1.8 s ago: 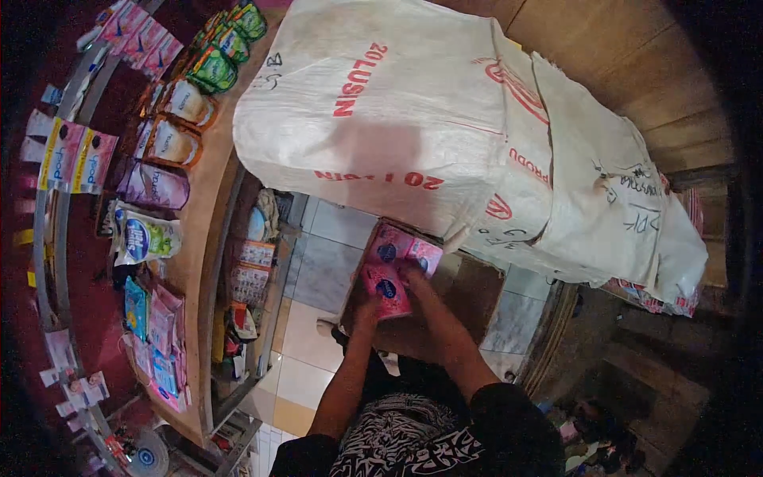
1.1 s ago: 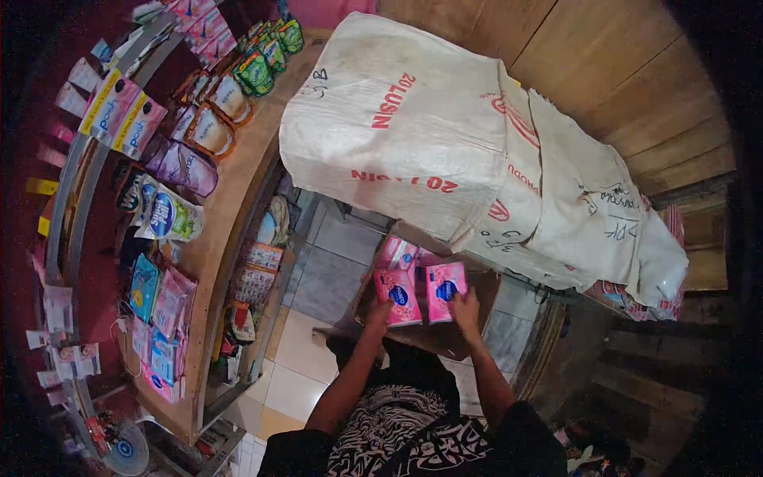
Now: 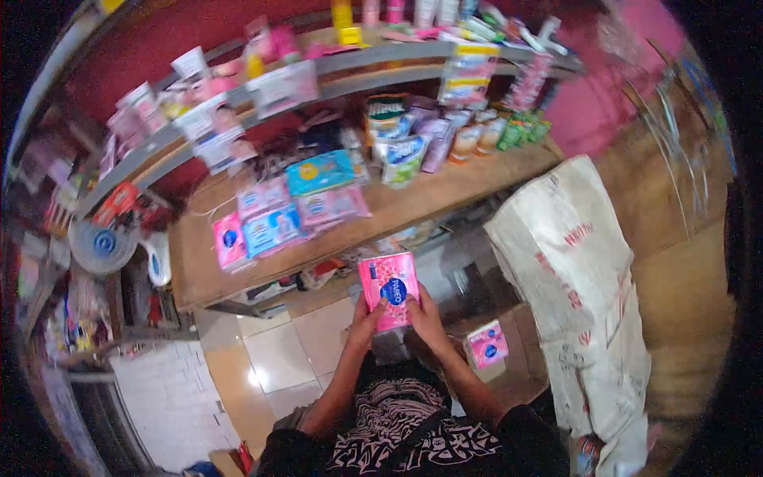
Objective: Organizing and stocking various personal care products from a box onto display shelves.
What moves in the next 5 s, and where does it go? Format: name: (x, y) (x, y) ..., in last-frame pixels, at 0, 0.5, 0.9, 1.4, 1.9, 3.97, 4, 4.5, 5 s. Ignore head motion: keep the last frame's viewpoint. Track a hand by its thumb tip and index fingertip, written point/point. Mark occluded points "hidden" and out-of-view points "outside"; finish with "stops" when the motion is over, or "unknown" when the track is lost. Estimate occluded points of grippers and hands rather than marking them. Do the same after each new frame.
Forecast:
pink Paseo tissue pack: (392, 290) (285, 307) (242, 315) (214, 293) (212, 262) stops
left hand: (385, 299)/(379, 285) (282, 317)/(281, 307) (240, 323)/(242, 315) (212, 302)/(214, 297) (208, 272)/(209, 272) (388, 342)/(391, 341) (395, 346)/(397, 346) (454, 354)/(454, 356) (479, 354)/(481, 351)
right hand: (411, 298)/(411, 283) (302, 311)/(301, 292) (262, 320)/(261, 300) (229, 300)/(231, 285) (221, 275)/(221, 257) (409, 351)/(409, 347) (416, 355)/(416, 351) (479, 383)/(478, 379) (491, 375)/(489, 370)

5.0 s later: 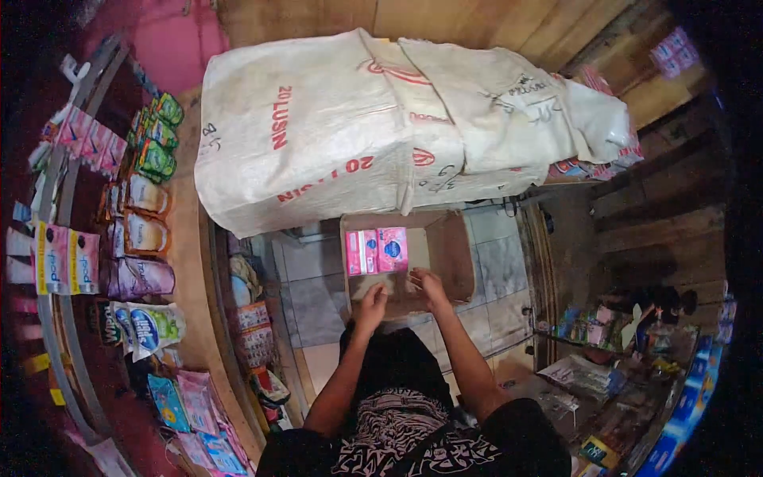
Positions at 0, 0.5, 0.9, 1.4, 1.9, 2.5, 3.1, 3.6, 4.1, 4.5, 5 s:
pink Paseo tissue pack: (392, 249) (392, 249) (391, 250) (404, 263) (381, 272) (344, 298) (291, 384) outside outside outside outside
pink Paseo tissue pack: (361, 252) (361, 252) (361, 252) (361, 252) (361, 252) (383, 251) (308, 327) (270, 434) (285, 471) outside outside
left hand: (384, 290)/(383, 282) (377, 271)/(379, 273) (374, 271)/(375, 275) (390, 268)/(386, 270) (378, 280)/(371, 274) (343, 301)/(339, 293) (296, 363)/(290, 352) (277, 449)/(272, 436) outside/(284, 473) outside outside
right hand: (418, 272)/(413, 270) (412, 258)/(403, 261) (391, 268)/(395, 267) (411, 276)/(408, 274) (390, 260)/(389, 264) (388, 259)/(390, 262) (330, 331)/(327, 317) (297, 454)/(276, 452) (283, 474)/(262, 466) outside/(278, 471) outside/(245, 473)

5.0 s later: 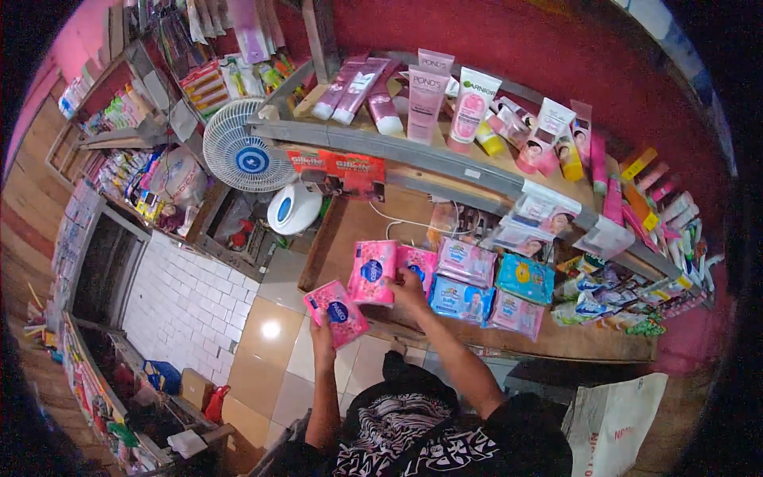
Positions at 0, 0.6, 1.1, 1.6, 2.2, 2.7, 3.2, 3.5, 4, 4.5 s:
pink Paseo tissue pack: (336, 312) (331, 265) (338, 263) stops
left hand: (322, 307)/(326, 302) (322, 254)/(314, 244) (331, 254)/(328, 243) (342, 270)/(329, 249) (350, 283)/(332, 256) (347, 283)/(332, 255) (346, 280)/(334, 256) (337, 279)/(336, 270) (405, 335)/(407, 327) (479, 409)/(477, 409)
right hand: (383, 280)/(391, 275) (381, 282)/(384, 268) (370, 291)/(380, 276) (370, 293)/(382, 278) (361, 306)/(356, 270) (368, 287)/(356, 264) (365, 297)/(360, 270) (360, 308)/(363, 287) (429, 330)/(434, 327) (498, 417)/(500, 417)

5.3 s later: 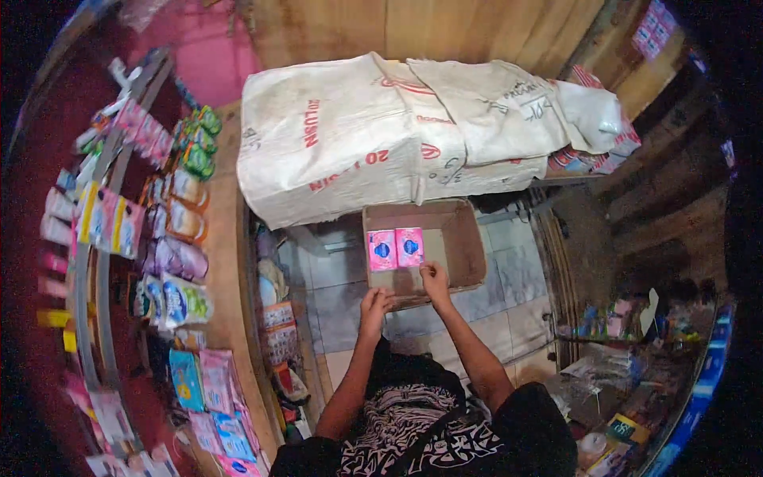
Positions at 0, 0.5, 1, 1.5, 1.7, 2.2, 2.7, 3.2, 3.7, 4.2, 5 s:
pink Paseo tissue pack: (381, 250) (381, 250) (381, 250) (381, 250) (382, 248) (383, 247) (392, 243) (388, 248) (308, 312) (262, 444) outside
pink Paseo tissue pack: (410, 247) (410, 247) (410, 247) (409, 260) (407, 263) (411, 252) (427, 249) (422, 235) (341, 281) (269, 387) (276, 459)
left hand: (382, 288)/(387, 289) (390, 269)/(394, 270) (384, 273)/(391, 277) (379, 274)/(383, 274) (376, 272)/(380, 271) (385, 268)/(380, 264) (400, 265)/(391, 256) (396, 273)/(390, 265) (317, 329)/(319, 314) (284, 440)/(278, 430) outside
right hand: (423, 265)/(423, 265) (422, 266)/(424, 268) (417, 266)/(418, 266) (411, 263)/(417, 264) (409, 271)/(414, 269) (413, 265)/(415, 263) (437, 259)/(433, 262) (437, 247)/(433, 247) (366, 282)/(364, 283) (292, 372)/(291, 373) (288, 440)/(287, 440)

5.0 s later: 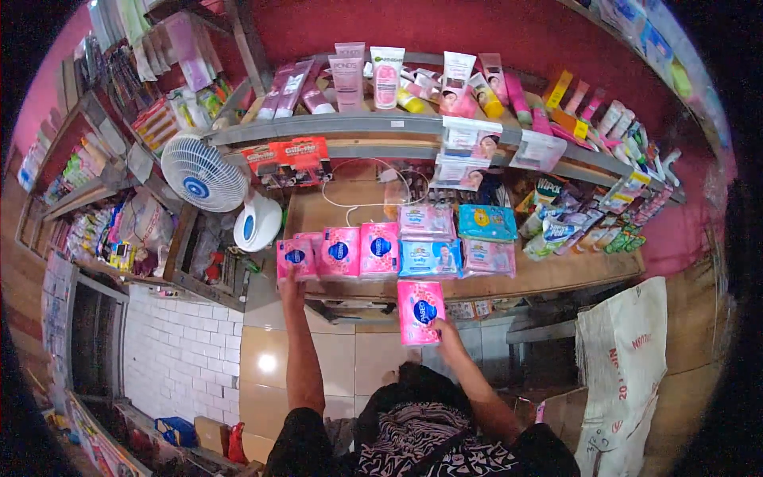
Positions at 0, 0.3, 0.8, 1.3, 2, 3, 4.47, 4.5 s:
pink Paseo tissue pack: (422, 312) (415, 305) (377, 270) (305, 251) (309, 253) (307, 247) stops
left hand: (290, 267)/(293, 264) (297, 264)/(283, 262) (304, 269)/(290, 261) (284, 259)/(287, 263) (300, 266)/(297, 259) (433, 313)/(435, 311) (542, 408)/(539, 408) (543, 409)/(539, 409)
right hand: (433, 325)/(430, 322) (428, 316)/(422, 314) (388, 281)/(385, 275) (310, 263)/(313, 263) (330, 295)/(332, 283) (439, 319)/(434, 317) (536, 428)/(535, 424) (535, 427)/(534, 423)

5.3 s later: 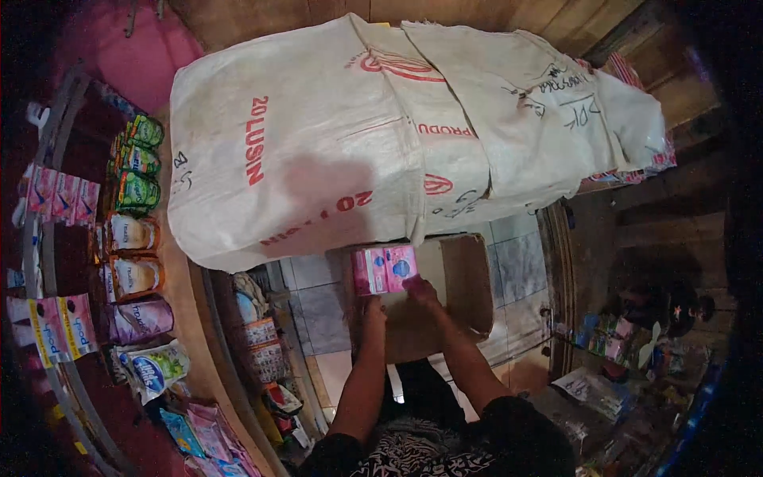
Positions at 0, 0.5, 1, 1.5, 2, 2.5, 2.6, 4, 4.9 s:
pink Paseo tissue pack: (370, 271) (371, 276) (369, 276) (379, 283) (361, 332) (285, 402) (269, 423) outside outside
pink Paseo tissue pack: (401, 267) (401, 270) (400, 269) (418, 281) (404, 330) (300, 425) (277, 444) outside outside
left hand: (374, 289)/(379, 294) (373, 288)/(376, 291) (373, 284)/(374, 286) (382, 293)/(376, 291) (366, 336)/(365, 326) (336, 404)/(319, 392) (312, 418)/(301, 407) outside outside
right hand: (411, 280)/(409, 282) (404, 277)/(411, 278) (406, 276)/(411, 274) (425, 277)/(423, 279) (417, 304)/(408, 304) (335, 372)/(331, 366) (310, 391)/(307, 386) outside outside

